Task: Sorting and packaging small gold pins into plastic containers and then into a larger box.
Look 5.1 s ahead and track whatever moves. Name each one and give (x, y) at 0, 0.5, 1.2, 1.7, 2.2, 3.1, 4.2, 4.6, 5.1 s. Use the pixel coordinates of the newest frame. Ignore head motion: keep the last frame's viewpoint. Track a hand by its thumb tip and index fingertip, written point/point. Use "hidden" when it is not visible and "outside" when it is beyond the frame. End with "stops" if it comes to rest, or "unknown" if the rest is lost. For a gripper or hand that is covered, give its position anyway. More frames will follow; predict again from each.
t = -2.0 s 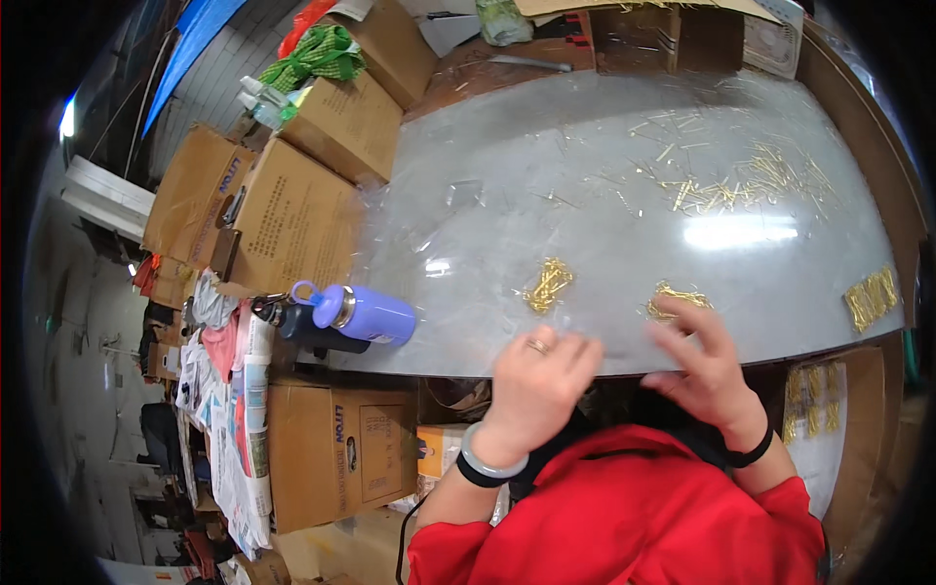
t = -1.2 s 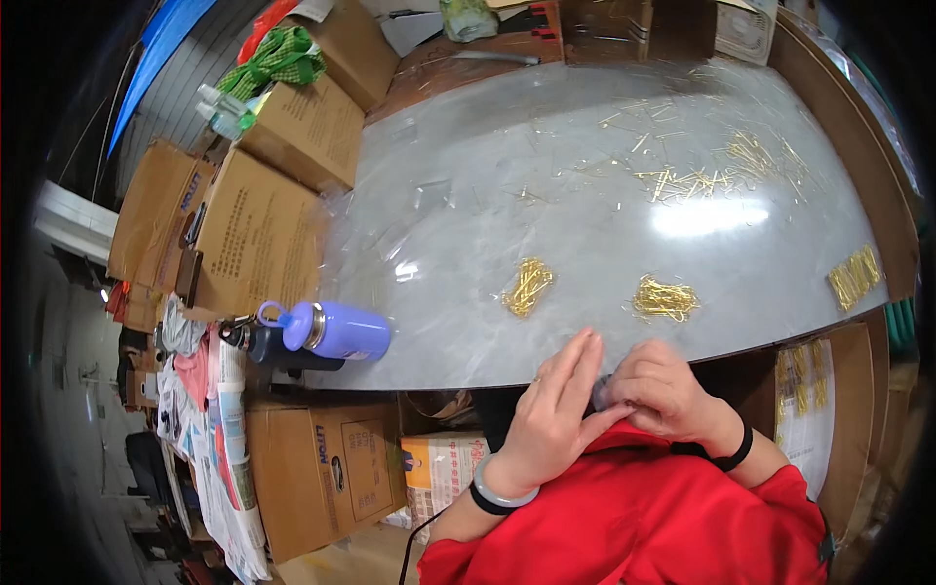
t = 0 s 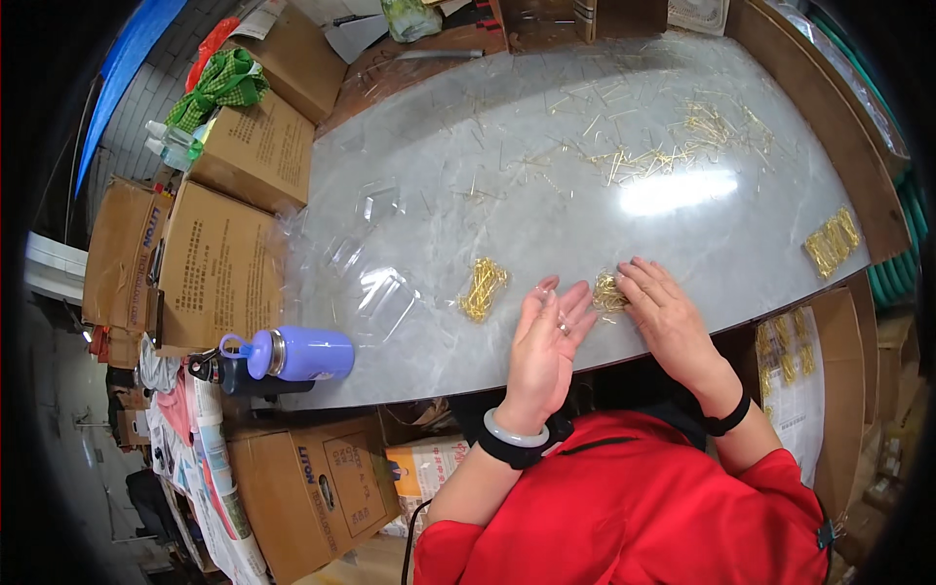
clear plastic tray: (567, 312) (574, 410) (569, 397) (606, 329) (604, 322) (596, 332) (601, 325) (559, 308) (537, 265)
bunch of gold pins: (613, 292) (596, 308) (569, 392) (605, 325) (604, 323) (596, 332) (602, 325) (560, 308) (537, 265)
bunch of gold pins: (643, 159) (643, 159) (643, 159) (643, 159) (643, 159) (643, 159) (659, 227) (643, 252) (632, 257)
left hand: (544, 295)/(553, 277) (556, 411)/(558, 384) (564, 393)/(562, 346) (608, 351)/(583, 297) (603, 350)/(582, 296) (614, 359)/(577, 297) (616, 352)/(585, 298) (563, 334)/(536, 280) (594, 343)/(587, 322)
right hand: (633, 308)/(623, 276) (624, 323)/(609, 294) (599, 389)/(579, 375) (633, 328)/(630, 290) (627, 327)/(619, 310) (625, 312)/(609, 292) (631, 264)/(617, 220) (627, 275)/(615, 236) (649, 291)/(644, 254)

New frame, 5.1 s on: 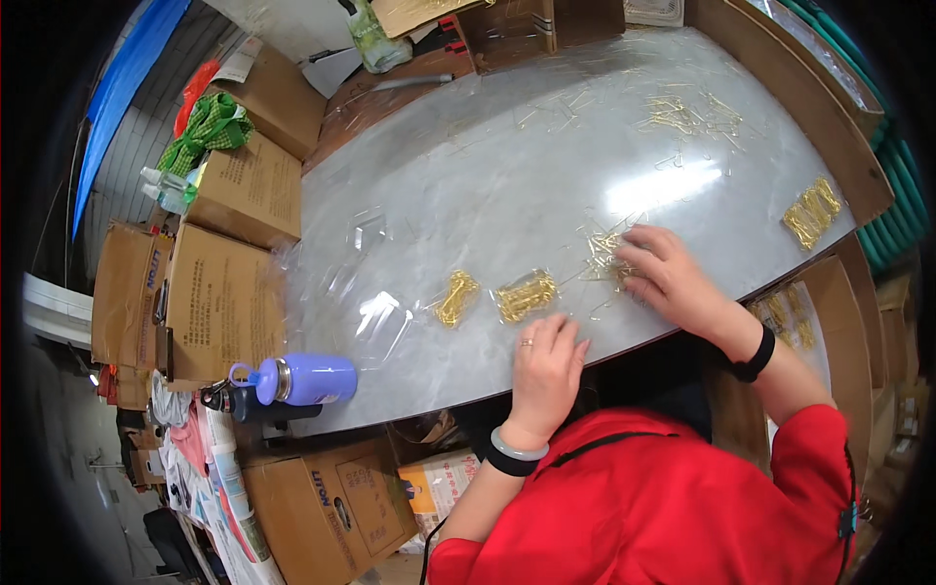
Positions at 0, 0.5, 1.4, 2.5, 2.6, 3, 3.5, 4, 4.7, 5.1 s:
bunch of gold pins: (610, 256) (609, 270) (591, 280) (600, 321) (602, 322) (586, 329) (574, 327) (562, 325) (559, 328) (555, 329)
left hand: (582, 344)/(573, 323) (616, 349)/(575, 300) (598, 321)/(581, 285) (594, 344)/(585, 313) (594, 344)/(585, 312) (590, 340)/(572, 298) (587, 342)/(579, 296) (562, 358)/(528, 315) (561, 371)/(553, 347) (541, 350)/(537, 314)
right hand: (631, 287)/(622, 252) (643, 302)/(635, 266) (626, 262)/(618, 244) (614, 316)/(605, 298) (611, 320)/(599, 303) (607, 322)/(582, 302) (580, 359)/(582, 288) (587, 341)/(576, 311) (592, 348)/(575, 318) (583, 345)/(564, 314)

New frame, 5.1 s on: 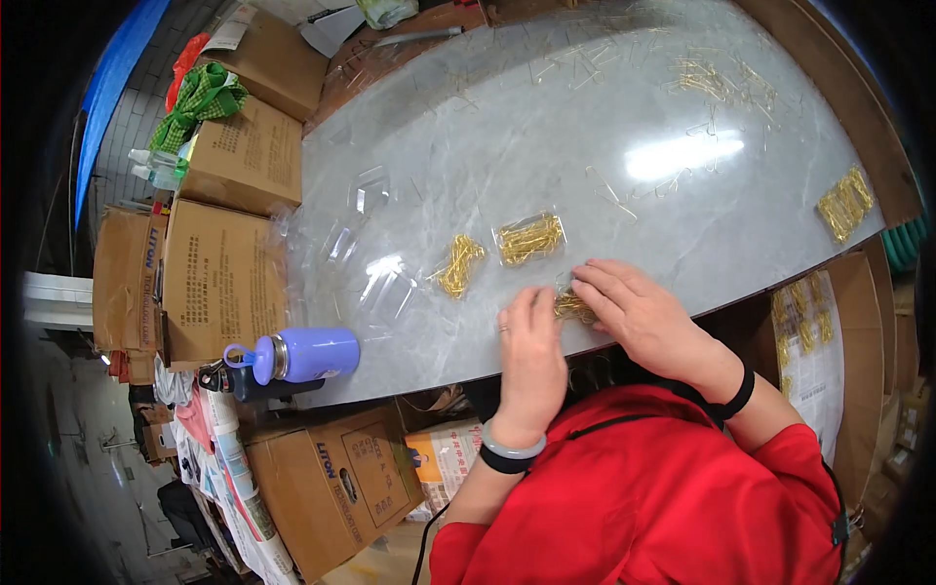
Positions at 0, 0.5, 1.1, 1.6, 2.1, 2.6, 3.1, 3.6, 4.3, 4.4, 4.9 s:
clear tray of gold pins: (459, 265) (459, 265) (459, 265) (459, 265) (459, 265) (459, 265) (459, 265) (459, 265) (483, 336) (543, 348) (587, 359)
bunch of gold pins: (572, 306) (565, 310) (614, 296) (609, 307) (613, 307) (606, 304) (599, 301) (593, 298) (607, 292) stops
left hand: (555, 325)/(552, 287) (563, 328)/(550, 294) (599, 320)/(598, 271) (590, 322)/(601, 289) (588, 320)/(593, 274) (585, 312)/(586, 272) (596, 320)/(585, 267) (433, 304)/(442, 307) (464, 358)/(474, 368) (507, 366)/(517, 368) (550, 354)/(558, 348)
right hand: (600, 322)/(581, 289) (595, 317)/(577, 293) (644, 322)/(618, 262) (659, 302)/(664, 283) (636, 315)/(628, 267) (612, 310)/(595, 271) (609, 322)/(594, 285) (623, 312)/(602, 279) (647, 292)/(633, 263) (631, 316)/(613, 279) (629, 327)/(612, 288)

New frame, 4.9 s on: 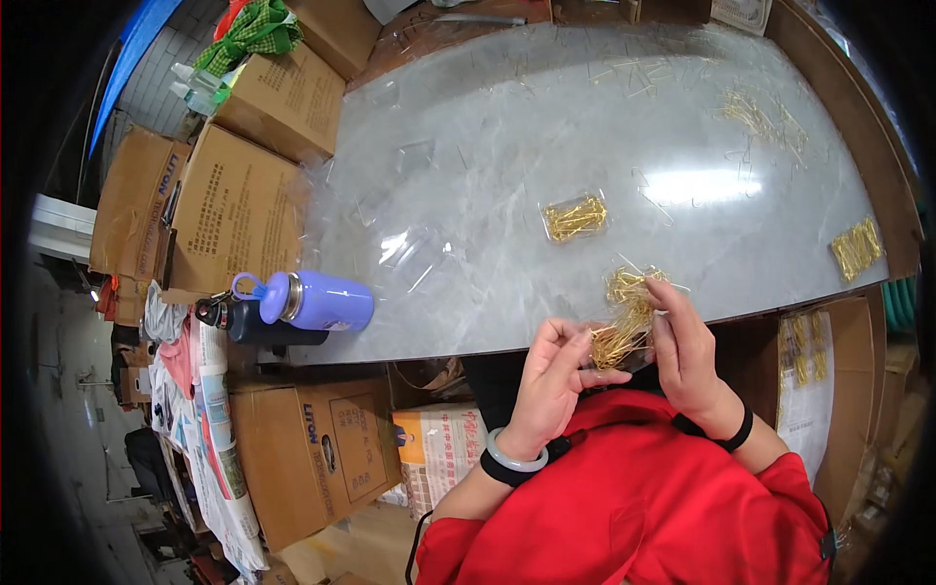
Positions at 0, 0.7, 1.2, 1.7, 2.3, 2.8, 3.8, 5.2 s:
clear tray of gold pins: (617, 342) (574, 291) (576, 296) (601, 371) (598, 384) (604, 297) (618, 295) (619, 285)
bunch of gold pins: (633, 287) (633, 287) (624, 288) (606, 297) (596, 376) hidden hidden hidden
left hand: (578, 334)/(585, 331) (525, 298)/(543, 280) (532, 306)/(545, 282) (564, 359)/(591, 347) (569, 355)/(594, 347) (604, 312)/(576, 264) (607, 316)/(588, 276) (604, 316)/(599, 281)
right hand: (657, 319)/(648, 279) (688, 299)/(693, 292) (647, 301)/(645, 267) (635, 306)/(628, 284) (623, 380)/(611, 350) (621, 304)/(614, 277) (637, 316)/(645, 303) (630, 311)/(638, 258)

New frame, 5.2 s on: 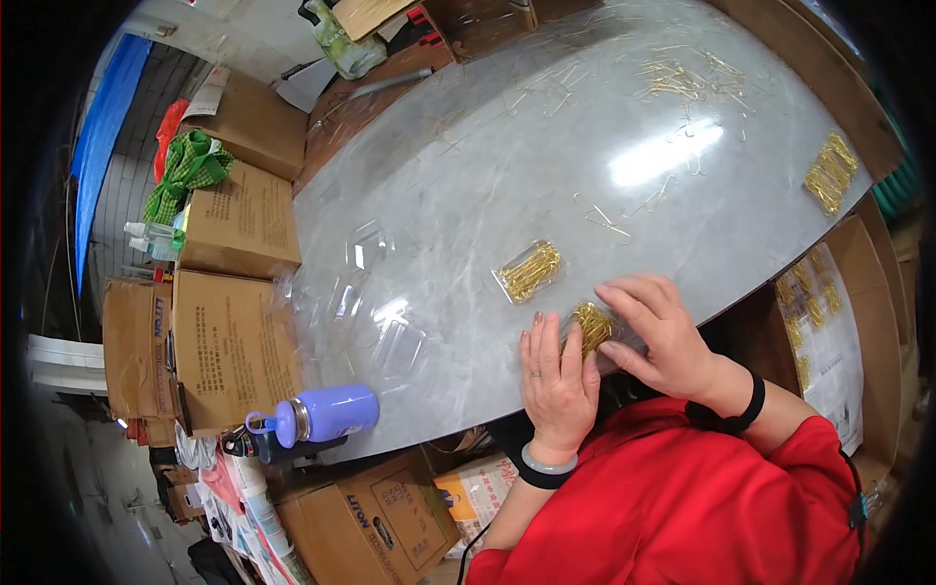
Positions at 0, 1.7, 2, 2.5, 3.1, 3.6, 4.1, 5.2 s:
clear tray of gold pins: (589, 328) hidden (577, 346) (580, 327) (614, 327) (632, 301) (642, 292) (643, 294)
left hand: (590, 353)/(575, 322) (613, 394)/(560, 331) (609, 376)/(554, 323) (603, 373)/(560, 329) (602, 384)/(545, 331) (642, 363)/(593, 300) (642, 349)/(601, 287) (642, 323)/(626, 277)
right hand: (612, 343)/(602, 293) (585, 348)/(570, 316) (590, 345)/(574, 316) (585, 343)/(577, 329) (620, 343)/(604, 296) (628, 323)/(635, 247) (640, 325)/(636, 249) (675, 291)/(671, 282)

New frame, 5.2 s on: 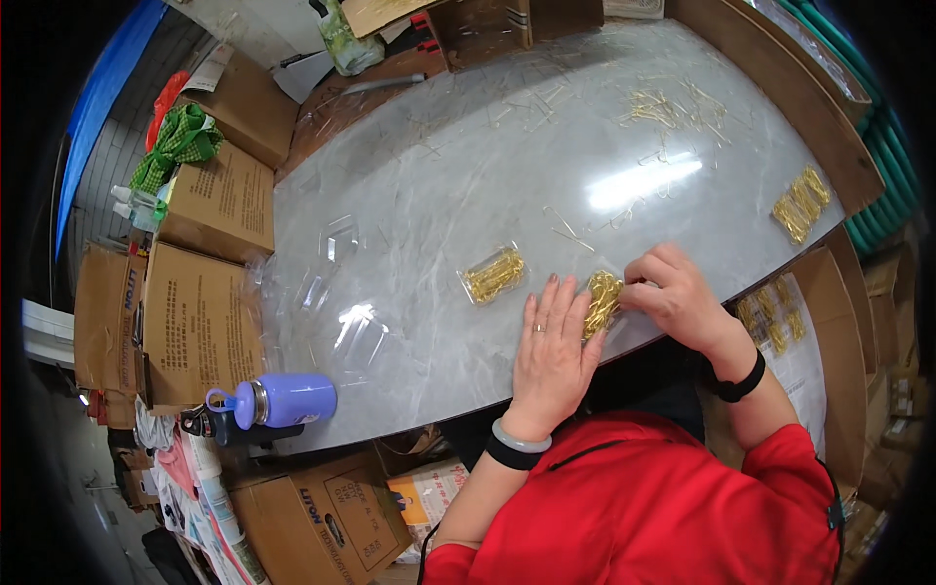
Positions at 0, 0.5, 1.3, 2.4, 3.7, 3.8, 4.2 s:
clear tray of gold pins: (600, 303) (598, 313) (757, 236) (773, 238) stops
loose gold pins: (654, 108) (654, 108) (654, 108) (654, 108) (568, 236) (565, 242) (556, 265)
left hand: (599, 334)/(585, 289) (603, 347)/(576, 280) (598, 355)/(569, 292) (597, 350)/(569, 296) (563, 347)/(542, 311) (563, 348)/(542, 311) (558, 346)/(520, 294)
right hand: (633, 306)/(629, 296) (608, 360)/(598, 287) (747, 255)/(770, 232) (668, 192)/(681, 152) (596, 283)/(589, 261) (595, 288)/(587, 266) (588, 325)/(567, 290)

